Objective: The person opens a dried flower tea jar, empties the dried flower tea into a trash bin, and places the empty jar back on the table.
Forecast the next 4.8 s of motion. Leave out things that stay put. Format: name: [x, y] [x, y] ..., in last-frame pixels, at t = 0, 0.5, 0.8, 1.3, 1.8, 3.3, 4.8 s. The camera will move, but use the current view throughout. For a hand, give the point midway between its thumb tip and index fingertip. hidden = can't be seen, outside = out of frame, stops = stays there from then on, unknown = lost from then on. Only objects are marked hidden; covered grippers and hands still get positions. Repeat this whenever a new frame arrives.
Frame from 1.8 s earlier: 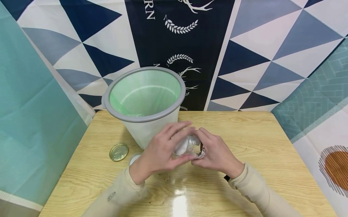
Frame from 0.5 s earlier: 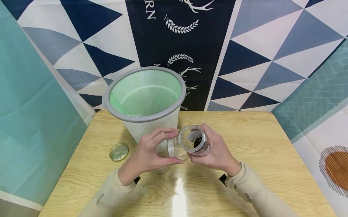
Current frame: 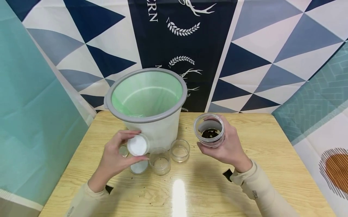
clear plastic tea jar: [210, 131] [216, 127] [219, 125] [216, 126] [220, 124] [225, 102] hidden
small clear jar lid with white liner: [138, 145] [104, 137] [108, 141] [109, 146] stops
left hand: [147, 148] [115, 133] [117, 136] [118, 141] [118, 142] [157, 118] unknown
right hand: [207, 132] [213, 128] [216, 126] [215, 125] [217, 125] [224, 103] unknown

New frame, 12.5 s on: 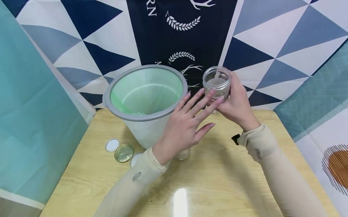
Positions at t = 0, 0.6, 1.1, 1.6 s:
clear plastic tea jar: [217, 85] [217, 104] [208, 114] hidden
left hand: [223, 113] [222, 127] [215, 135] unknown
right hand: [217, 86] [221, 104] [214, 115] unknown

